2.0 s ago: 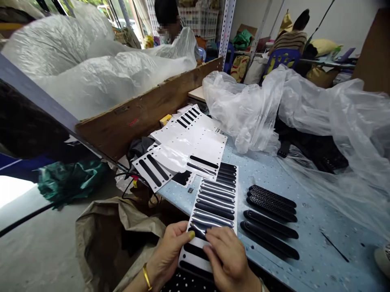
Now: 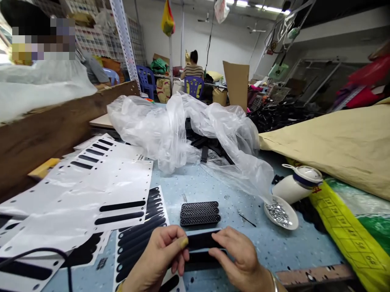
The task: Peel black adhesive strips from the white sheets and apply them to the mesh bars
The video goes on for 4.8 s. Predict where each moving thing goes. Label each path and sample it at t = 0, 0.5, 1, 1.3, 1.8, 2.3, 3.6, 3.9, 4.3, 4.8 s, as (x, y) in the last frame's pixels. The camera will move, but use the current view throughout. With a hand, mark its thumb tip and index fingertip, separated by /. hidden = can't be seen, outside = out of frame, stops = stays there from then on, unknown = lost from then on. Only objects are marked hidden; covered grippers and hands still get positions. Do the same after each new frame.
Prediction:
black adhesive strip: (204, 241) (215, 234) (216, 219) (212, 224) (200, 226) (198, 227) (195, 228) stops
black mesh bar: (200, 221) (200, 221) (199, 223) (199, 224) (199, 231) (200, 233) (196, 234) stops
left hand: (192, 235)/(187, 249) (187, 245)/(191, 242) (182, 226)/(184, 220) (181, 229)/(184, 221) (180, 233)/(186, 223) (179, 233)/(185, 227) (180, 232)/(186, 227) (181, 232)/(186, 226) (181, 231)/(185, 226) (182, 226)/(185, 227)
right hand: (216, 247)/(210, 239) (219, 237)/(214, 232) (222, 222)/(218, 218) (219, 226)/(214, 221) (210, 227)/(205, 223) (207, 227)/(201, 225) stops

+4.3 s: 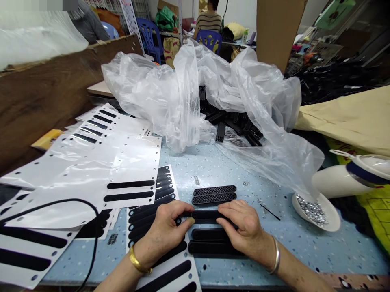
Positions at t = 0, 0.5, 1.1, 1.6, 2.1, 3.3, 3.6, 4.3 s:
white sheet of black strips: (152, 225) (152, 225) (152, 225) (152, 225) (152, 225) (150, 256) (147, 262) (144, 291)
left hand: (191, 218)/(196, 212) (193, 214)/(196, 214) (195, 210)/(196, 216) stops
right hand: (222, 216)/(215, 214) (221, 217)/(215, 216) (223, 219)/(217, 213) (227, 215)/(218, 211) (256, 205)/(248, 203) outside outside outside/(125, 291)

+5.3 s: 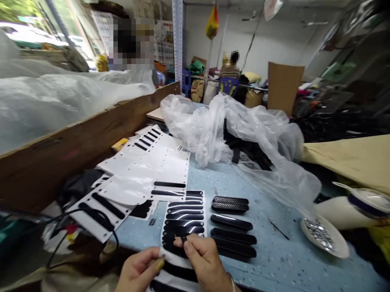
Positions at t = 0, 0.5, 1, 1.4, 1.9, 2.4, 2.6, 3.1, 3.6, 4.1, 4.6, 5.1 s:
white sheet of black strips: (183, 239) (194, 208) stops
black adhesive strip: (194, 241) (237, 215) (242, 212) (250, 201) (246, 207) (235, 204) stops
left hand: (171, 258)/(172, 260) (214, 221)/(211, 219) (230, 203)/(225, 208) (219, 201)/(217, 202) (219, 203)/(222, 200) (219, 205)/(222, 204) stops
right hand: (189, 241)/(177, 249) (232, 216)/(228, 206) (257, 218)/(251, 213) (255, 206)/(252, 204) (252, 210)/(249, 207) (244, 208)/(240, 204) stops

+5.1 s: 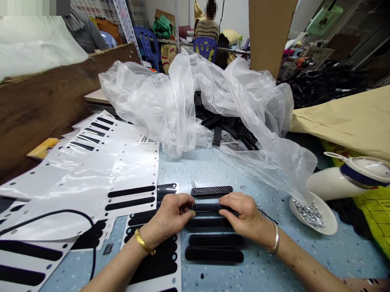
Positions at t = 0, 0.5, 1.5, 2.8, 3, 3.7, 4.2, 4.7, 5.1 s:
left hand: (193, 212)/(196, 209) (194, 212)/(197, 211) (194, 212)/(197, 212) (194, 212)/(197, 211) (193, 211)/(197, 210) (181, 214)/(199, 203) (174, 219)/(193, 202) (177, 231)/(200, 210) (177, 231)/(199, 209)

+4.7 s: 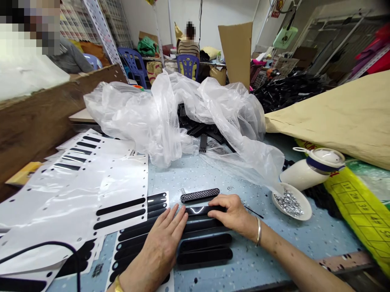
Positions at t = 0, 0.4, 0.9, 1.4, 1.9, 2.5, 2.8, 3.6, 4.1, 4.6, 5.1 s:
white sheet of black strips: (140, 243) (140, 243) (140, 243) (140, 243) (140, 243) (140, 243) (140, 243) outside outside outside outside
left hand: (169, 240)/(190, 216) (169, 240)/(189, 216) (168, 241)/(190, 215) (168, 240)/(189, 215) (169, 237)/(189, 216) (168, 237)/(188, 220) (150, 263)/(162, 246) outside outside outside outside
right hand: (209, 212)/(207, 209) (210, 212)/(207, 207) (210, 211)/(214, 209) (209, 212)/(215, 209) (225, 195)/(223, 201) (215, 200)/(222, 214) (197, 209)/(201, 216) outside outside outside outside

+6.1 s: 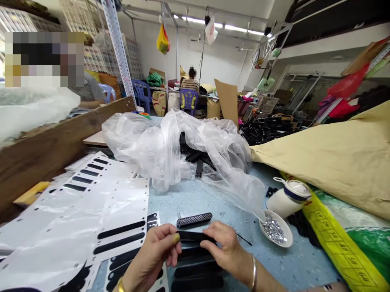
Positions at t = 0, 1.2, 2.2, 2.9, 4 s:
black adhesive strip: (195, 237) (193, 221) stops
left hand: (184, 232)/(179, 242) (178, 225)/(182, 221) stops
right hand: (203, 239)/(200, 236) (201, 220)/(200, 221) (202, 221)/(202, 222) stops

